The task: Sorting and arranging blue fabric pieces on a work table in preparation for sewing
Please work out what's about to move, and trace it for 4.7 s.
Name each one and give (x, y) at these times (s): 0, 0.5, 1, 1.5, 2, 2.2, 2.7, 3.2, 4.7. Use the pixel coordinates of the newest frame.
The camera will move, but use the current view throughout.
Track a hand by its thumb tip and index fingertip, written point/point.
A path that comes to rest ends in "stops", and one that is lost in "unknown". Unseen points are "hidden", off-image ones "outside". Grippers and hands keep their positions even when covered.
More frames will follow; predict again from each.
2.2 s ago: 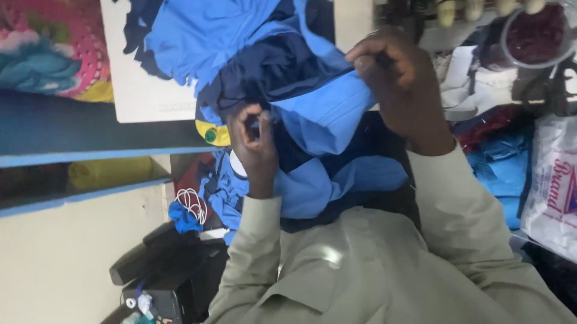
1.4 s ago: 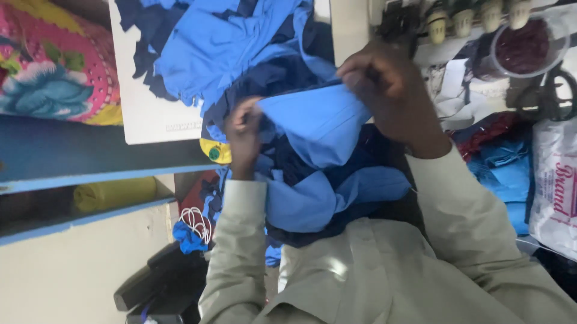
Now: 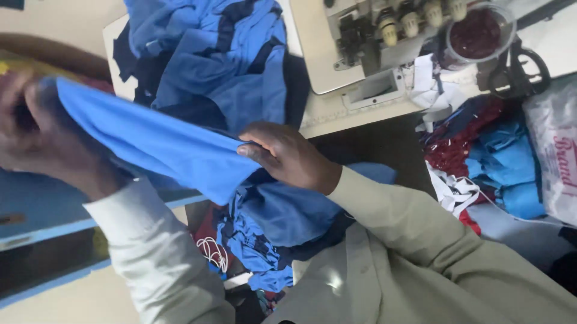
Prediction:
light blue and navy garment: (194, 148) (324, 135) (316, 125) (307, 121) (306, 104) (303, 98) (300, 98) (299, 77) (295, 112)
left hand: (53, 81)/(55, 83) (358, 63)/(353, 63) (360, 86)/(361, 69) (366, 82)/(368, 62) (350, 90)/(351, 66) (340, 68)/(342, 46) (339, 61)/(340, 41) (321, 39)/(318, 21) (349, 128)/(358, 101)
right hand: (245, 151)/(244, 149) (373, 172)/(366, 171) (357, 105)/(355, 99) (360, 101)/(360, 102) (365, 102)/(365, 102) (363, 102)/(363, 103) (366, 118)/(372, 127) (361, 94)/(369, 106) (369, 121)/(367, 115)

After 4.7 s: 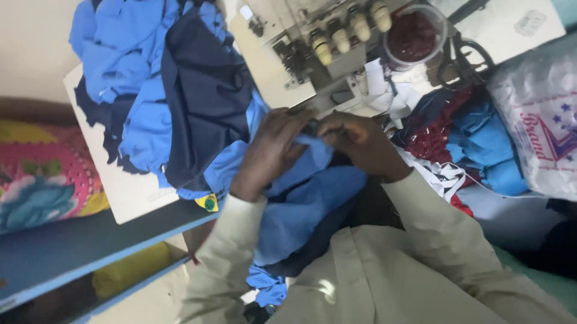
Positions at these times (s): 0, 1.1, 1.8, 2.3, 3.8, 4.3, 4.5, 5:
light blue and navy garment: (248, 140) (272, 203) (256, 208) (206, 182) (270, 154) (282, 131) (283, 119) (286, 101)
left hand: (308, 144)/(309, 118) (260, 214)/(261, 201) (216, 181)/(217, 178) (121, 107)/(120, 127) (301, 104)/(296, 87) (266, 56)/(255, 33) (248, 30)/(240, 6) (274, 67)/(275, 70)
right hand: (321, 137)/(319, 131) (304, 183)/(299, 176) (272, 177)/(266, 169) (265, 166)/(274, 170) (318, 131)/(321, 134) (315, 118)/(333, 130) (312, 109)/(328, 124) (311, 96)/(313, 108)

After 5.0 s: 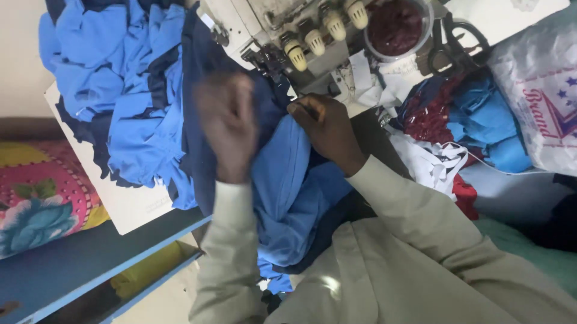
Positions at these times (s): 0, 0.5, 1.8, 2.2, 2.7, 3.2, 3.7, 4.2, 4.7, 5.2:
light blue and navy garment: (257, 126) (234, 135) (261, 228) (243, 260) stops
light blue and navy garment: hidden hidden (205, 155) (206, 151) (240, 177) (233, 177) (227, 166) (222, 177) (204, 196) (228, 185)
pile of blue fabric pieces: (113, 81) (113, 81) (113, 81) (109, 135) (128, 135) (135, 159) (124, 160) (114, 191) stops
left hand: (244, 85)/(248, 86) (258, 99)/(252, 82) (267, 287)/(271, 263) (185, 148)/(151, 131) (53, 134)/(46, 148) (209, 163)/(180, 149) (162, 112)/(151, 111) (213, 192)/(212, 185) (174, 201)/(182, 197) (202, 206)/(199, 202)
right hand: (290, 107)/(295, 118) (262, 136)/(263, 137) (324, 218)/(325, 220) (254, 178)/(242, 173) (302, 226)/(291, 227) (238, 197)/(230, 165) (272, 201)/(265, 199) (243, 188)/(245, 174) (195, 179)/(203, 175) (213, 175)/(217, 163)

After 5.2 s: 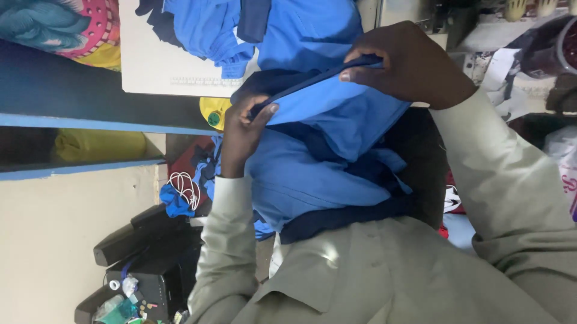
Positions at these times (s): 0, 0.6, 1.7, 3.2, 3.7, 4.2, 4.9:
light blue and navy garment: (325, 99) (261, 73) (359, 76) (377, 31) (384, 9) (377, 4) (382, 68)
left hand: (275, 106)/(270, 100) outside (441, 53)/(462, 32) outside (454, 46)/(455, 38) (453, 35)/(451, 21) (449, 85)/(478, 62)
right hand: (342, 76)/(345, 67) (310, 95)/(335, 98) (426, 69)/(422, 82) (437, 70)/(450, 97) (430, 71)/(433, 62) (436, 71)/(436, 65) (476, 72)/(467, 69)

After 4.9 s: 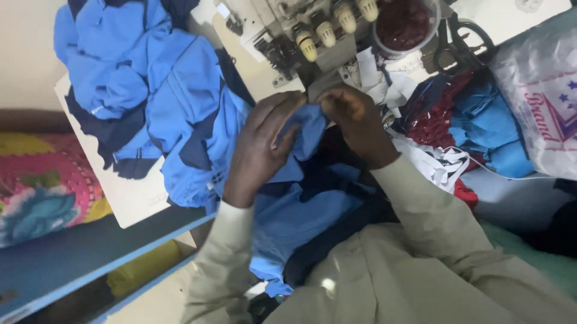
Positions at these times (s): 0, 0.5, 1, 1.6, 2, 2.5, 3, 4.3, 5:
light blue and navy garment: (248, 140) (243, 159) (271, 210) (264, 215) (257, 226) (251, 219) (263, 171) (286, 169) (289, 158)
left hand: (301, 126)/(306, 102) (183, 216)/(192, 192) (271, 238)/(274, 231) (229, 218)/(226, 211) (220, 220)/(213, 200) (201, 208)/(195, 204) (258, 85)/(260, 86) (294, 94)/(292, 73) (285, 96)/(281, 78)
right hand: (322, 100)/(319, 98) (319, 173)/(318, 173) (296, 180)/(294, 175) (273, 186)/(273, 186) (270, 197)/(265, 194) (270, 190)/(265, 183) (310, 164)/(314, 161) (298, 99)/(299, 102) (306, 119)/(310, 120)

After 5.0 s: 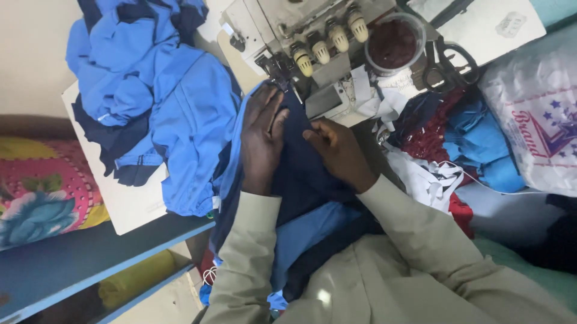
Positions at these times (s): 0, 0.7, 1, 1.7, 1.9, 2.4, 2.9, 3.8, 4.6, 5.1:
light blue and navy garment: (288, 167) (273, 134) (265, 128) (253, 139) (256, 152) (285, 180) (275, 209) (262, 242) stops
light blue and navy garment: hidden hidden hidden hidden hidden hidden hidden (214, 161) (201, 170) (190, 175)
left hand: (287, 107)/(283, 91) (235, 30)/(236, 9) (210, 20)/(211, 18) (277, 101)/(275, 88) (259, 117)/(253, 112) (296, 140)/(305, 122) (255, 268)/(248, 261) (195, 193)/(181, 182) (186, 182)/(184, 176) (159, 205)/(166, 209)
right hand: (305, 129)/(309, 130) (298, 120)/(310, 129) (296, 113)/(298, 121) (284, 133)/(283, 117) (290, 126)/(288, 117) (322, 121)/(321, 123) (344, 189)/(344, 196) (253, 179)/(254, 166) (185, 160)/(194, 155) (177, 161)/(187, 154)

